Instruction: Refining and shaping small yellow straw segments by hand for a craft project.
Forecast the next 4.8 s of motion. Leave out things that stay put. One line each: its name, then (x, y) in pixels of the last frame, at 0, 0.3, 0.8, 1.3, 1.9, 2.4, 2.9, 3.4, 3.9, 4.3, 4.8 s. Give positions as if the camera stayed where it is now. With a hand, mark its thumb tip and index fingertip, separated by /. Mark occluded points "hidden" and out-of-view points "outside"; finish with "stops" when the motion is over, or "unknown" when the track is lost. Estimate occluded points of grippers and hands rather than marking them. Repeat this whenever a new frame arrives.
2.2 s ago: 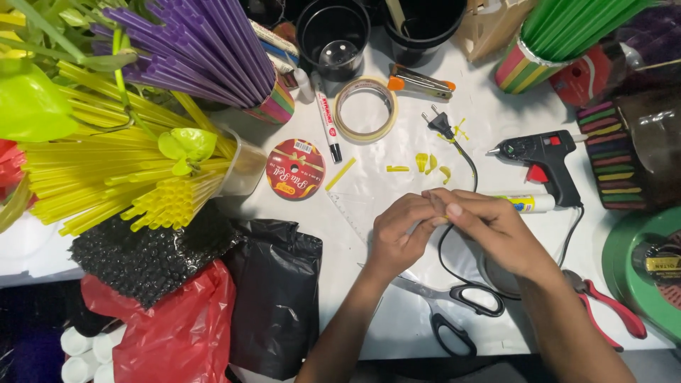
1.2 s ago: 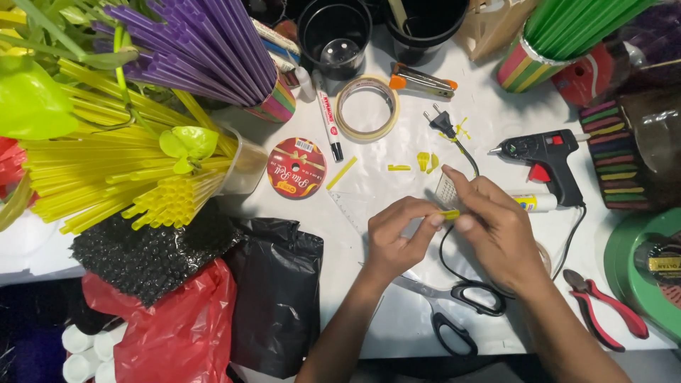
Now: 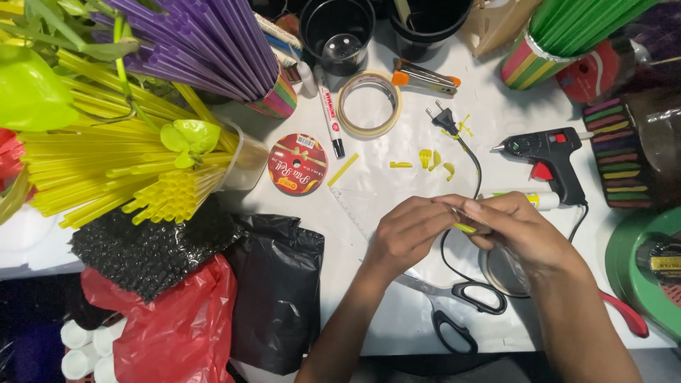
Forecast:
clear plastic ruler: (468, 217) (458, 191) (448, 195) (445, 204) (449, 209) (467, 220) (464, 178) (452, 186) (450, 184) (448, 187) (442, 199)
small yellow straw piece: (464, 227) (456, 215) (452, 213) (458, 221) (460, 220) (458, 224) (448, 204) (448, 202) (448, 201) (458, 193) hidden
left hand: (446, 222)/(454, 218) (445, 215)/(445, 216) (448, 214)/(453, 218) (451, 219)/(460, 220) (442, 215)/(453, 213) (441, 210)/(444, 217) (443, 210)/(440, 215) (444, 211)/(448, 207) (444, 208)/(450, 207) stops
right hand: (469, 208)/(441, 205) (488, 192)/(454, 168) (453, 202)/(441, 188) (453, 206)/(440, 223) (459, 212)/(432, 198) (477, 219)/(440, 205) (453, 201)/(464, 154) (453, 195)/(449, 173) (459, 187)/(452, 164) (452, 198)/(449, 189) (449, 198)/(433, 198)

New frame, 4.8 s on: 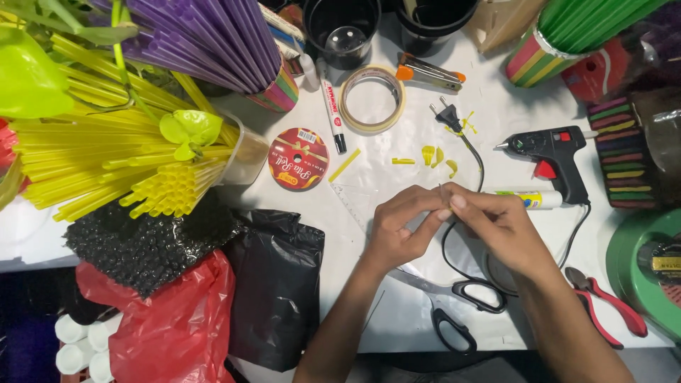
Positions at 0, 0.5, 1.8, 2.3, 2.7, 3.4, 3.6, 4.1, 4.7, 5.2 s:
right hand: (451, 195)/(435, 194) (446, 205)/(437, 214) (444, 195)/(438, 184) (443, 193)/(431, 197) (450, 193)/(435, 204) (447, 193)/(444, 181) (450, 192)/(452, 177) (444, 201)/(439, 180) (443, 204)/(441, 181) (454, 207)/(440, 192)

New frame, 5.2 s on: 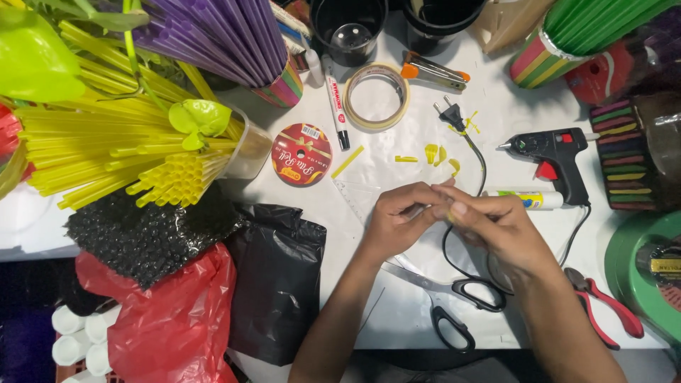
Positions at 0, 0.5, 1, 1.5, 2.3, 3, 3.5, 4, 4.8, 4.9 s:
clear plastic ruler: (449, 196) (449, 189) (450, 197) (465, 185) (449, 198) (450, 183) (469, 182) (447, 184) (450, 190) (449, 190)
small yellow straw piece: (451, 216) (454, 213) (457, 211) (457, 204) (451, 198) (446, 193) (450, 195) (452, 198) stops
left hand: (452, 208)/(452, 212) (445, 208)/(446, 206) (451, 209)/(456, 210) (449, 213)/(453, 207) (440, 199)/(445, 202) stops
right hand: (456, 206)/(443, 191) (447, 197)/(445, 171) (449, 191)/(434, 201) (478, 183)/(504, 219) (452, 193)/(433, 199) (450, 189)/(446, 170) (485, 169)/(461, 176) (443, 192)/(440, 176) (457, 179)/(451, 219) (460, 188)/(439, 186)

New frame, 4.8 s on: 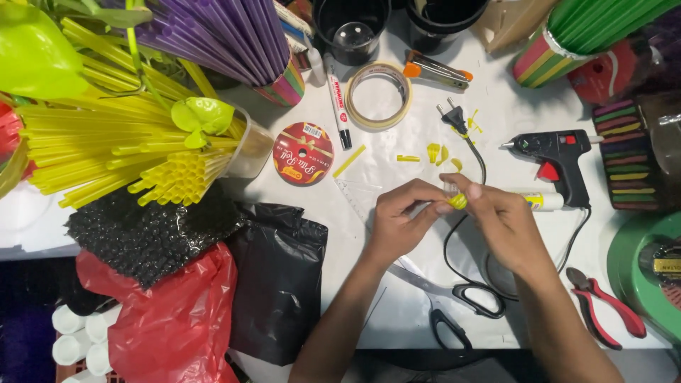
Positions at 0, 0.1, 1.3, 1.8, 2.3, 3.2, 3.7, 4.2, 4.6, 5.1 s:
clear plastic ruler: (452, 188) (451, 189) (458, 178) (453, 195) (475, 171) (478, 161) (479, 155) (476, 177) (461, 186) (506, 177)
small yellow straw piece: (456, 200) (453, 200) (457, 185) (456, 205) (447, 186) (446, 182) (446, 177) (446, 169) (443, 167) (439, 165)
left hand: (446, 203)/(449, 203) (446, 201)/(446, 201) (445, 196)/(452, 198) (444, 204)/(458, 204) (435, 196)/(436, 191) (442, 194)/(440, 180) (437, 190)/(440, 181) (440, 179)/(442, 173) (432, 180)/(438, 175) (430, 177)/(432, 171)
right hand: (460, 178)/(453, 217) (463, 186)/(441, 185) (459, 186)/(458, 165) (457, 191)/(444, 185) (485, 181)/(475, 158) (458, 180)/(455, 167) (463, 171)/(458, 158) (474, 183)/(458, 157) (472, 173)/(455, 170) (477, 169)/(486, 138)

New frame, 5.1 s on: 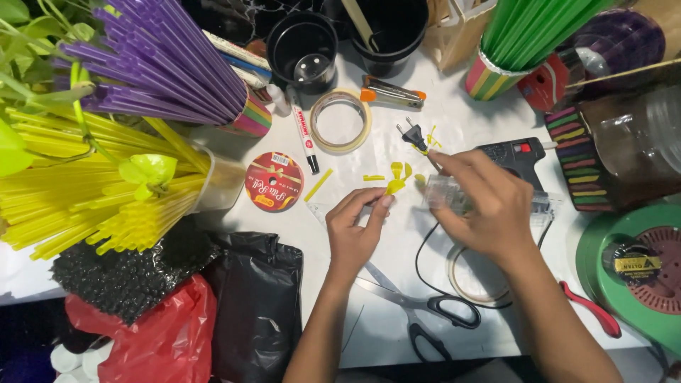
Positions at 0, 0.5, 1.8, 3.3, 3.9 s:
clear plastic ruler: (452, 196) (448, 182) (406, 192) (410, 209) (432, 202)
small yellow straw piece: (395, 186) (398, 192) (407, 196) (406, 215) (413, 220)
left hand: (388, 199)/(390, 192) (396, 206)/(391, 199) (404, 213)/(404, 209) (411, 221)/(409, 219) (410, 229)/(411, 227)
right hand: (426, 190)/(431, 160) (442, 179)/(443, 150) (399, 206)/(403, 183) (405, 209)/(389, 203) (443, 191)/(418, 201)

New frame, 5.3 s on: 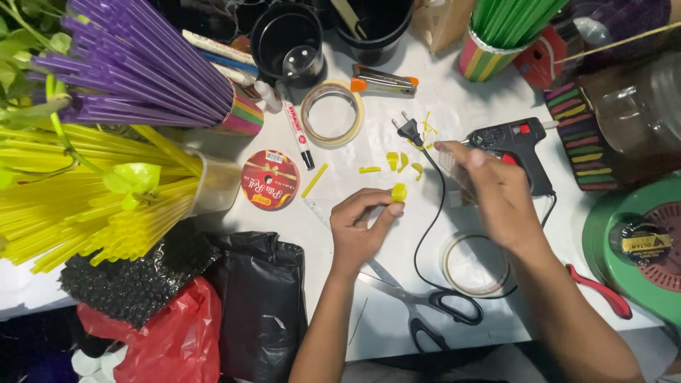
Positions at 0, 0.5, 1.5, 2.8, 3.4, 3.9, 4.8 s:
clear plastic ruler: (455, 179) (458, 156) (457, 176) (445, 199) (428, 203) (429, 201) (413, 189)
small yellow straw piece: (399, 193) (401, 174) (396, 181) stops
small yellow straw piece: (369, 169) (369, 169) (375, 177) (408, 200) (403, 198) (405, 197) (409, 198)
left hand: (400, 206)/(396, 202) (399, 182)/(397, 180) (368, 184)/(369, 171) (411, 209)/(404, 195) (396, 202)/(397, 196) (402, 200)/(402, 197) (406, 208)/(407, 203)
right hand: (472, 155)/(444, 154) (445, 160)/(450, 137) (422, 185)/(440, 136) (415, 195)/(415, 186) (414, 203)/(407, 189) (418, 198)/(408, 185) (397, 208)/(402, 172)

